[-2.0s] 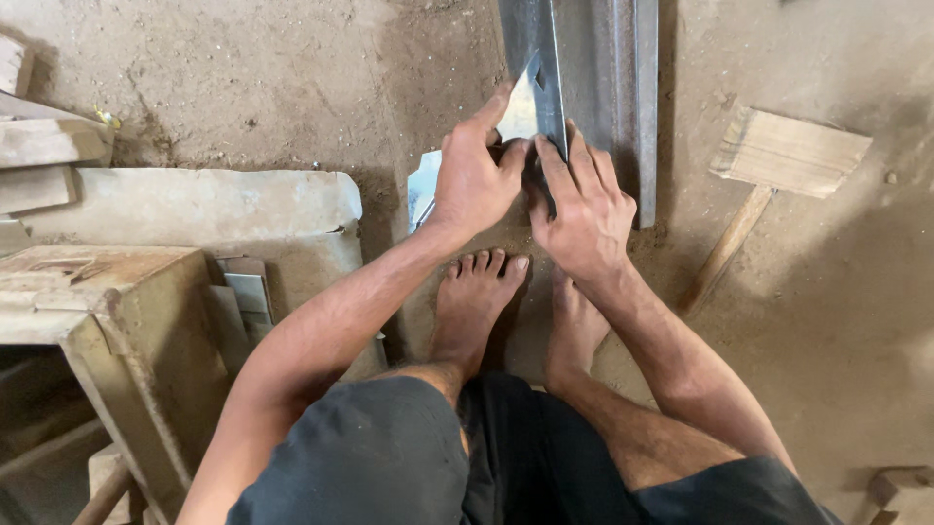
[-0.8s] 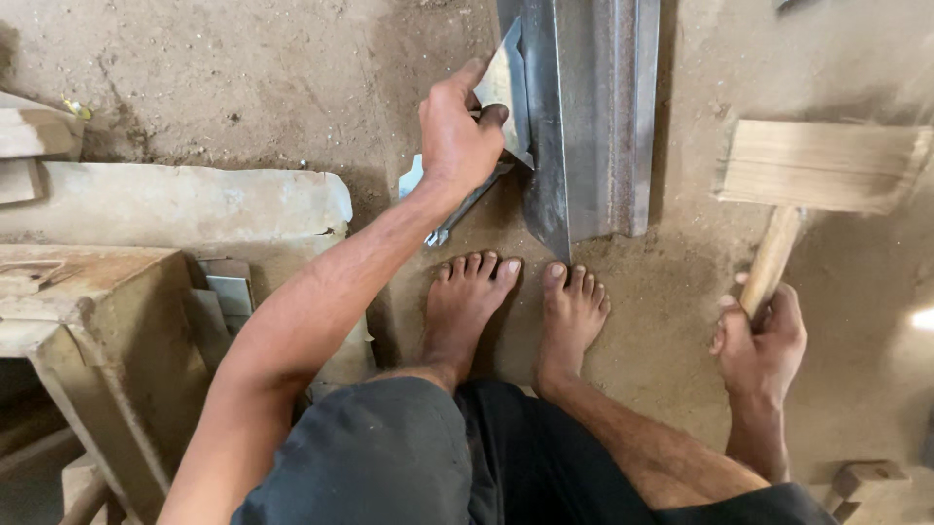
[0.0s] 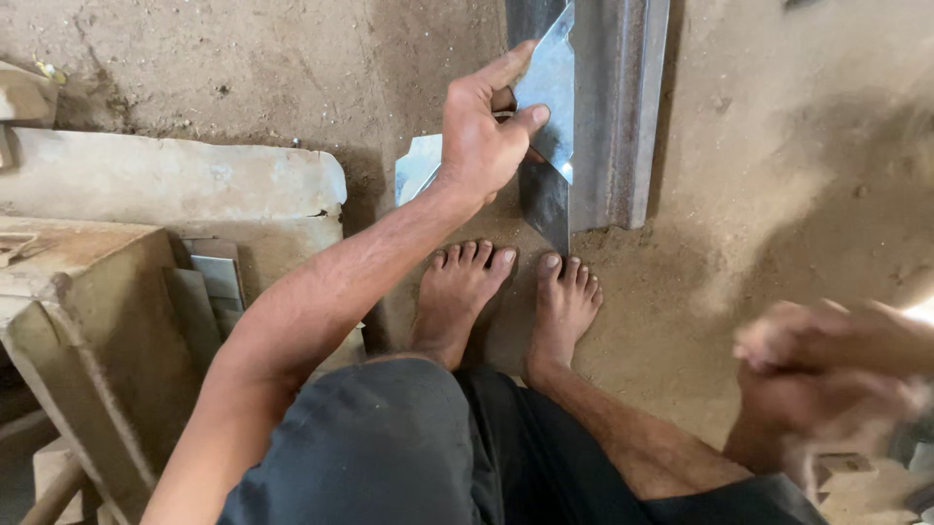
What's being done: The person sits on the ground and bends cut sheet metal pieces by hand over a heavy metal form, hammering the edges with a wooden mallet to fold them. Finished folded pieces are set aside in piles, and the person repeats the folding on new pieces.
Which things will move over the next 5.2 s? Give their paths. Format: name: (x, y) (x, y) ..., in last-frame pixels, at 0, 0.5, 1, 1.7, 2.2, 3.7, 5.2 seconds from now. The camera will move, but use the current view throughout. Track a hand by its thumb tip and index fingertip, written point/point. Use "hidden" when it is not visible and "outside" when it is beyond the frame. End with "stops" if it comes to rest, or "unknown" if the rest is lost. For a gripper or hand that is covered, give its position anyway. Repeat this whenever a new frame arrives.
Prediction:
wooden mallet: (883, 343) (776, 138) (919, 288) (822, 207) (850, 98) (881, 84) (933, 260)
triangular sheet metal piece: (552, 95) (553, 91) (558, 88) (557, 93) (558, 87) (548, 85) (557, 76)
left hand: (545, 115)/(534, 39) (547, 112)/(535, 43) (550, 112)/(539, 42) (548, 115)/(537, 47) (549, 111)/(538, 46) (551, 105)/(545, 78) (559, 104)/(531, 52)
right hand: (755, 303)/(735, 283) (694, 248)/(674, 251) (803, 323)/(772, 322) (795, 313)/(776, 286) (800, 270)/(765, 266) (728, 255)/(708, 256) (860, 292)/(797, 267)

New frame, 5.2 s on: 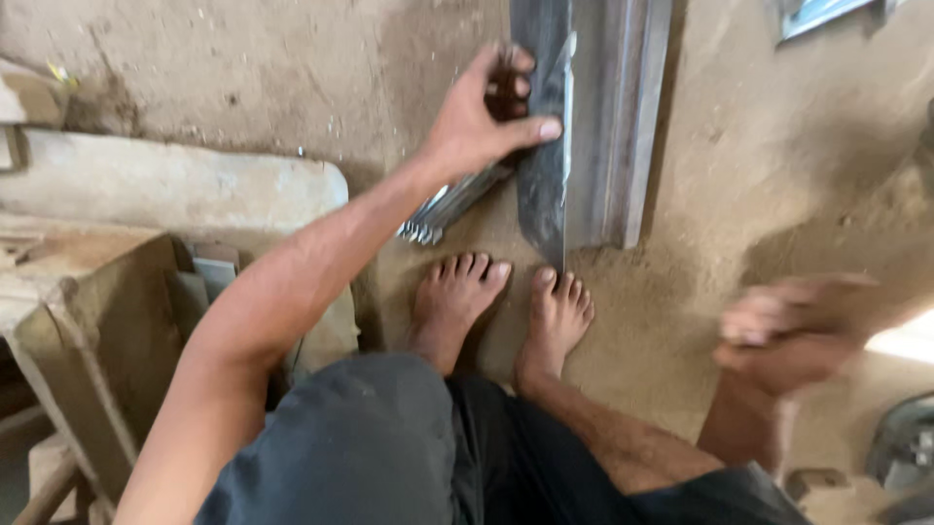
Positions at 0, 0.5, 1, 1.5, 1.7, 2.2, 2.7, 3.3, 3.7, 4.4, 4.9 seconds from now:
wooden mallet: (893, 299) (889, 323) (681, 134) (874, 321) (836, 144) (718, 129) (784, 194) (753, 207) (761, 206) (759, 196) (755, 185)
triangular sheet metal piece: (555, 105) (557, 107) (555, 103) (559, 102) (559, 100) (561, 98) (560, 104) (425, 167) hidden hidden hidden
stack of triangular sheet metal pieces: (450, 204) (450, 204) (450, 204) (450, 204) (450, 204) (450, 204) (450, 204) (446, 200) (446, 179) (432, 124) (390, 8)
left hand: (556, 132)/(530, 80) (562, 140)/(530, 83) (564, 151)/(531, 80) (568, 152)/(533, 78) (567, 151)/(534, 78) (568, 146)/(531, 75) (586, 134)/(542, 69) (433, 201)/(424, 135) (433, 192)/(479, 207) (404, 125)/(418, 84) (469, 96)/outside
right hand: (830, 322)/(774, 295) (822, 326)/(747, 296) (741, 272)/(691, 270) (794, 322)/(729, 306) (750, 276)/(686, 290) (739, 258)/(697, 266) (711, 288)/(699, 297) (687, 275)/(717, 271) (682, 272)/(709, 272) (605, 250)/(623, 250) (659, 243)/(683, 243)

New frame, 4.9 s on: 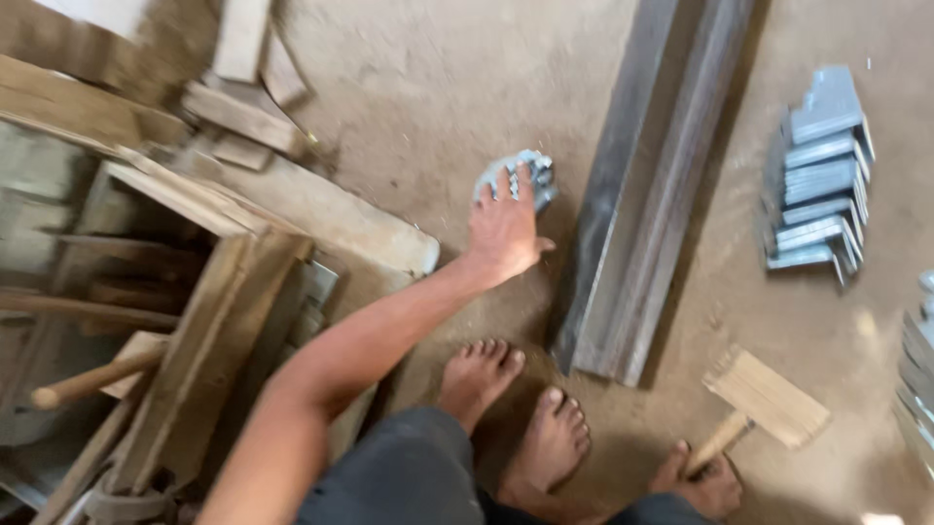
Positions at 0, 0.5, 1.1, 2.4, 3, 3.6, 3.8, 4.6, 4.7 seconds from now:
wooden mallet: (759, 405) (761, 409) (761, 409) (766, 416) (769, 420) (767, 428) (773, 431) (732, 366) (748, 364)
stack of triangular sheet metal pieces: (518, 182) (515, 201) stops
heavy steel rail form: (657, 190) (651, 228) (658, 223) (648, 284) stops
triangular sheet metal piece: hidden hidden hidden hidden (469, 185) (550, 226) (621, 285) (626, 290) (628, 291)
left hand: (544, 249)/(518, 178) (545, 392)/(611, 346) (568, 399)/(592, 370) (509, 225)/(510, 160) (468, 181)/(468, 155) (535, 233)/(540, 214) (603, 289)/(614, 278) (611, 299)/(623, 283) (611, 298)/(624, 282)
right hand: (668, 438)/(691, 447) (596, 398)/(589, 381) (628, 390)/(615, 373) (694, 455)/(724, 469) (692, 465)/(726, 477) (694, 474)/(718, 481) (719, 519)/(748, 516) (671, 467)/(664, 464) (683, 476)/(672, 467)

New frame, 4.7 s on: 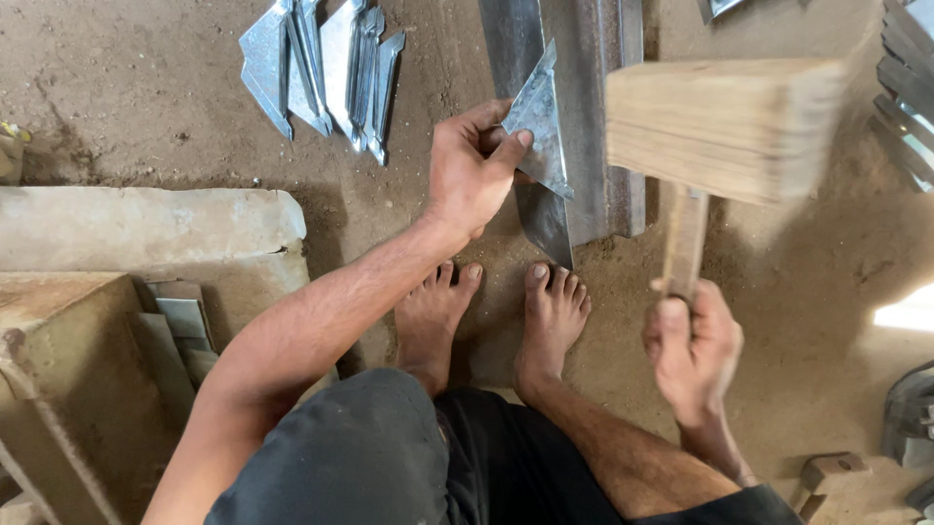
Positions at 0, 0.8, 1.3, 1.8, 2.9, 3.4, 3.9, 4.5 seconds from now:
wooden mallet: (715, 146) (742, 203) (720, 218) (814, 220) (721, 210) stops
triangular sheet metal piece: (541, 122) (542, 125) (544, 125) (544, 127) (532, 250) (455, 184) (455, 184) (470, 194)
triangular sheet metal piece: hidden hidden hidden hidden hidden hidden (277, 55) (241, 63)
left hand: (528, 134)/(534, 104) (530, 139)/(534, 105) (532, 141)/(537, 109) (534, 142)/(540, 113) (517, 275)/(526, 268) (324, 84)/(271, 18) (269, 77)/(240, 26) (457, 204)/(479, 196)
right hand: (672, 300)/(658, 292) (658, 312)/(661, 315) (662, 313)/(657, 311) (685, 311)/(675, 305) (671, 278)/(678, 285) (669, 280)/(676, 290) stops

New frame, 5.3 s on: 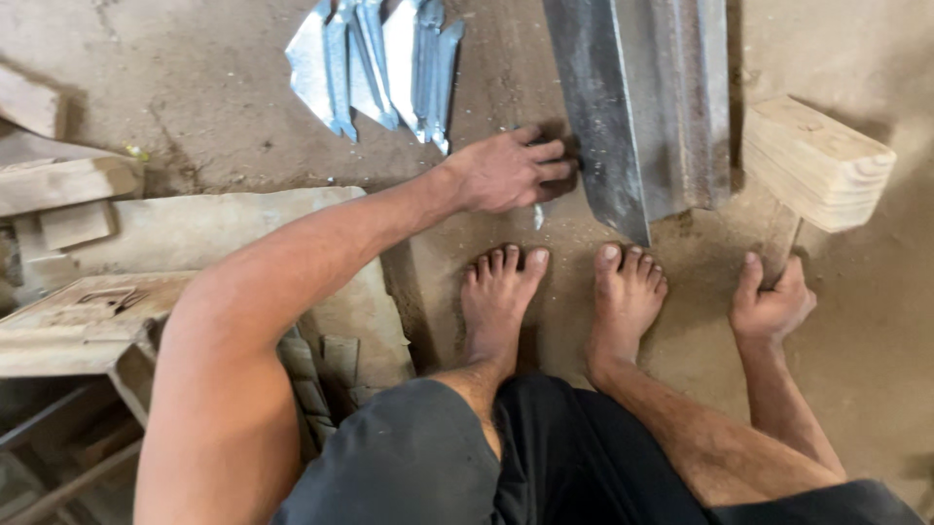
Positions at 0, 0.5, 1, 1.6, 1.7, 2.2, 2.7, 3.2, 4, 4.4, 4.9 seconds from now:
wooden mallet: (811, 172) (799, 173) (794, 165) (798, 163) (809, 164) (835, 116) (909, 97) outside (852, 96) outside (800, 90)
triangular sheet metal piece: (543, 190) (535, 172) (505, 140) stops
triangular sheet metal piece: (314, 70) (314, 70) (311, 75) (315, 72) (296, 70) (601, 86) (612, 80) (618, 81) stops
left hand: (530, 192)/(562, 184) (503, 185)/(501, 172) (340, 75)/(294, 15) (308, 51)/(273, 42) (279, 43)/(253, 38) (593, 106)/(600, 73) (600, 103)/(589, 55) (606, 102)/(593, 58) (606, 105)/(593, 63) (608, 105)/(594, 62) (617, 108)/(611, 74)
right hand: (751, 258)/(761, 271) (748, 257)/(757, 270) (746, 263)/(757, 272) (757, 265)/(765, 268) (759, 263)/(767, 270) (767, 276)/(760, 288) (791, 280)/(768, 275) (835, 325)/(815, 296) (770, 272)/(755, 282) (786, 273)/(767, 270) (752, 251)/(751, 267)

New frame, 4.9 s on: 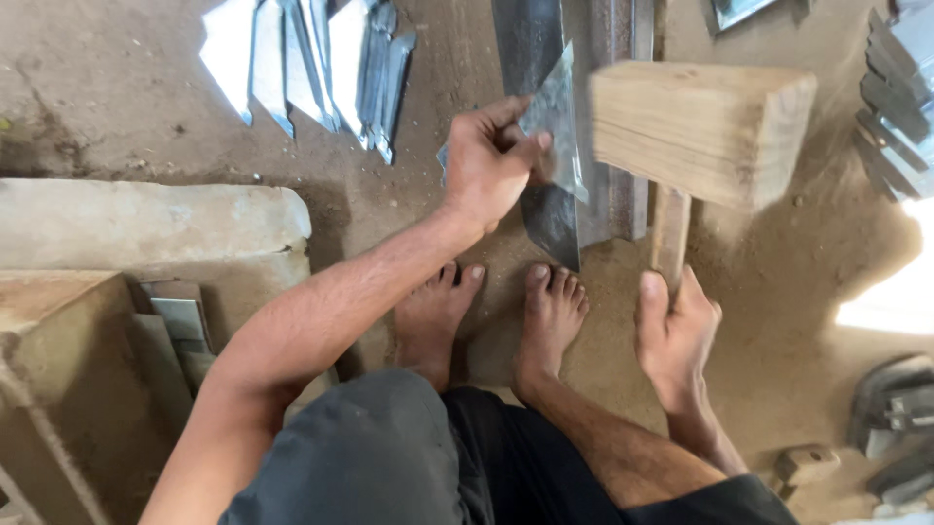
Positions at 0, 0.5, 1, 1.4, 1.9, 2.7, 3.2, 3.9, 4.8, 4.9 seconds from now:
wooden mallet: (698, 146) (663, 175) (675, 181) (682, 177) (675, 168) (678, 169) (801, 276) (671, 142) (692, 186) (694, 177)
triangular sheet metal piece: (559, 122) (469, 182) (469, 182) (469, 182) hidden hidden hidden hidden hidden hidden
triangular sheet metal piece: hidden (199, 42) (232, 58) (502, 128) (554, 119) (557, 121) (557, 119) (551, 127) (483, 192) (483, 192)
triangular sheet metal piece: hidden hidden hidden hidden (265, 71) (265, 71) (265, 71) (265, 71) (436, 95) (532, 132)
left hand: (551, 140)/(547, 108) (245, 50)/outside (255, 77)/(187, 14) (485, 142)/(471, 82) (533, 135)/(538, 103) (541, 136)/(548, 101) (540, 138)/(550, 101) (541, 136)/(546, 109) (428, 120)/(417, 68) (509, 152)/(517, 105)
right hand: (656, 279)/(654, 293) (639, 283)/(629, 305) (643, 294)/(635, 314) (646, 294)/(635, 313) (653, 292)/(644, 316) (659, 295)/(659, 305) (678, 307)/(666, 309) (654, 276)/(651, 286) (649, 297)/(639, 318) (650, 295)/(640, 316)

